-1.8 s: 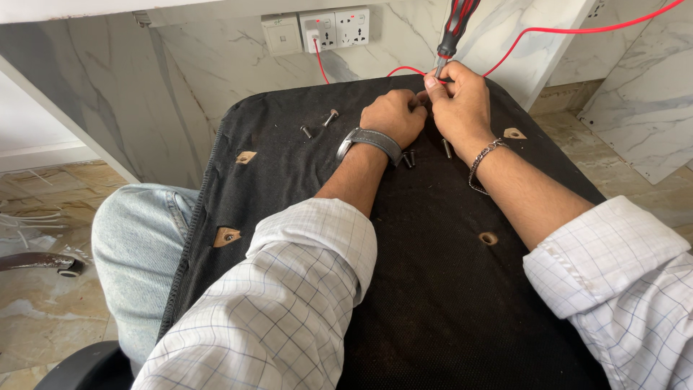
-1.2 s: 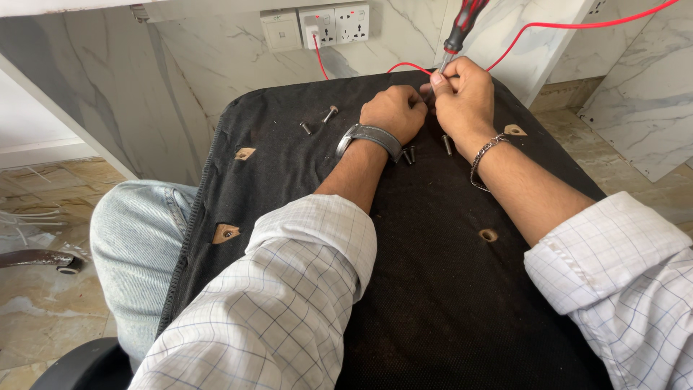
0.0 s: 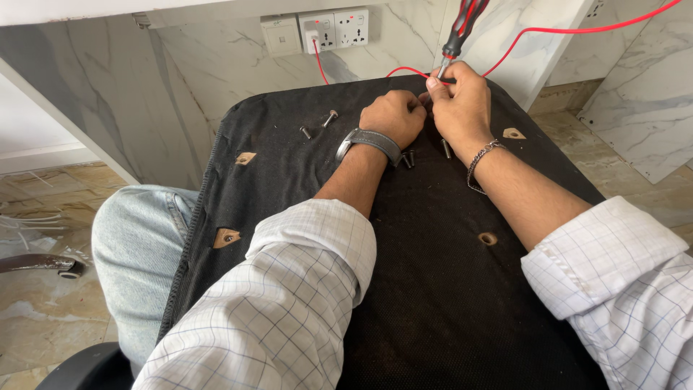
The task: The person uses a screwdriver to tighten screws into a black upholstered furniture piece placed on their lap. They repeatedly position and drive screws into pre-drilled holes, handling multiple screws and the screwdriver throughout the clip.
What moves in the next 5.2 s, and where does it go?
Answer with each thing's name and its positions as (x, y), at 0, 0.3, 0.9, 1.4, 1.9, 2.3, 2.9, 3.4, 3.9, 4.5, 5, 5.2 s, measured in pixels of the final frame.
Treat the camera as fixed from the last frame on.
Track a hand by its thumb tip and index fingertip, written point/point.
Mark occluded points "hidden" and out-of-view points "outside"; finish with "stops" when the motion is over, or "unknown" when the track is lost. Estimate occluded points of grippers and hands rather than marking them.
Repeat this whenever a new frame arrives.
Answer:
red and black screwdriver: (450, 52) (455, 51) (437, 53) (436, 52) (439, 50) (434, 53) (439, 51) (444, 50) stops
right hand: (431, 79)/(433, 80) (433, 80)/(434, 87) (425, 81)/(433, 85) (423, 81)/(428, 88) (425, 80)/(421, 86) (424, 83)/(425, 92) (427, 83)/(428, 90) (432, 80)/(422, 81) (430, 79)/(420, 81) (431, 81)/(434, 89) (427, 81)/(432, 92) (432, 79)/(423, 83)

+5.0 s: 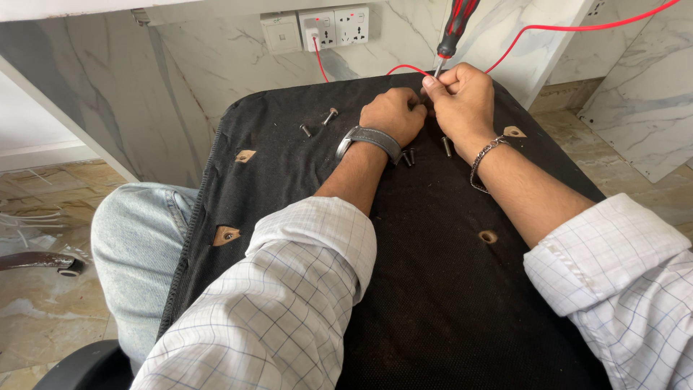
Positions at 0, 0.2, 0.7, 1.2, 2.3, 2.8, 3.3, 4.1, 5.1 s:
red and black screwdriver: (445, 51) (447, 48) (445, 50) (440, 50) (442, 49) (432, 51) (430, 52) (439, 49) (452, 48)

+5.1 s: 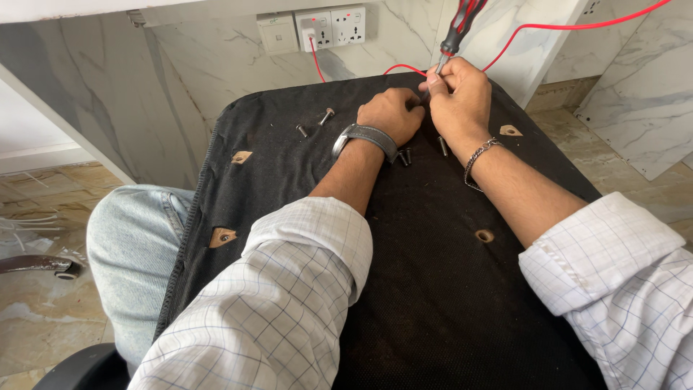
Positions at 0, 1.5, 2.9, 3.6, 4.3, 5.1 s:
red and black screwdriver: (448, 48) (465, 44) (458, 41) (439, 45) (449, 43) (453, 44)
right hand: (431, 72)/(429, 77) (447, 73)/(448, 75) (439, 64)/(440, 70) (429, 71)/(430, 76) (436, 65)/(439, 73) (440, 67)/(442, 73)

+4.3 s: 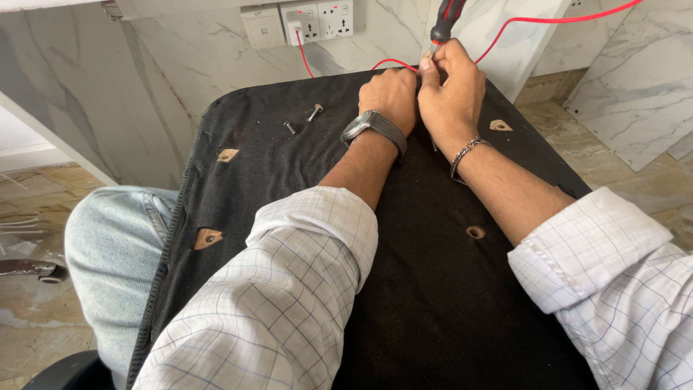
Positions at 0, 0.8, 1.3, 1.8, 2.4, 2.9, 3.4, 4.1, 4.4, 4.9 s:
red and black screwdriver: (440, 36) (444, 37) (446, 37) (436, 44) (427, 49) (426, 47) (437, 48) (416, 43) (421, 41) (439, 41)
left hand: (410, 95)/(405, 89) (420, 105)/(410, 96) (429, 108)/(414, 99) (419, 102)/(411, 95) (415, 106)/(406, 101) (418, 103)/(405, 97) (420, 103)/(404, 93) (416, 106)/(403, 97) (415, 102)/(404, 97) (420, 106)/(404, 100)
right hand: (427, 58)/(430, 66) (430, 61)/(433, 66) (429, 61)/(434, 70) (421, 70)/(431, 75) (414, 71)/(425, 76) (418, 73)/(421, 79) (410, 68)/(428, 78) (407, 69)/(415, 71) (414, 69)/(420, 75) (415, 69)/(426, 77)

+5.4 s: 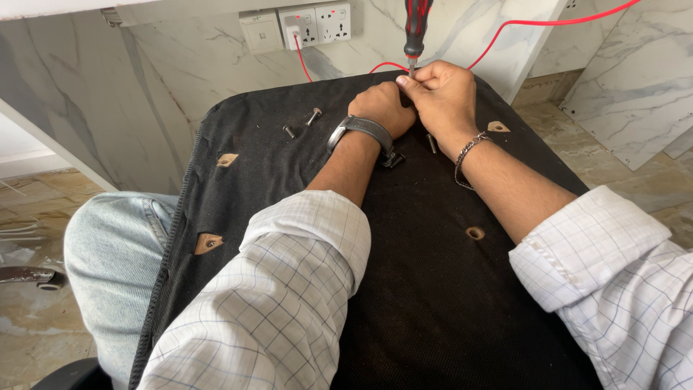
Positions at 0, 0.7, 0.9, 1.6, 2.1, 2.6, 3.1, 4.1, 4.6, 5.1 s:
red and black screwdriver: (413, 51) (424, 44) (422, 45) (419, 48) (436, 47) (443, 41) (443, 41) (442, 46) (430, 49) (431, 46)
left hand: (411, 106)/(395, 104) (413, 104)/(398, 105) (413, 107)/(399, 103) (414, 106)/(399, 105) (420, 110)/(401, 105) (416, 111)/(406, 103) (417, 107)/(393, 102) (418, 110)/(400, 106) (398, 100)/(397, 104) (398, 99)/(396, 106)
right hand: (402, 78)/(409, 82) (408, 76)/(416, 79) (408, 75)/(415, 84) (407, 79)/(414, 87) (415, 75)/(412, 83) (420, 69)/(420, 80) (422, 67)/(421, 74) (420, 70)/(418, 74) (414, 77)/(415, 79) (416, 73)/(417, 81)

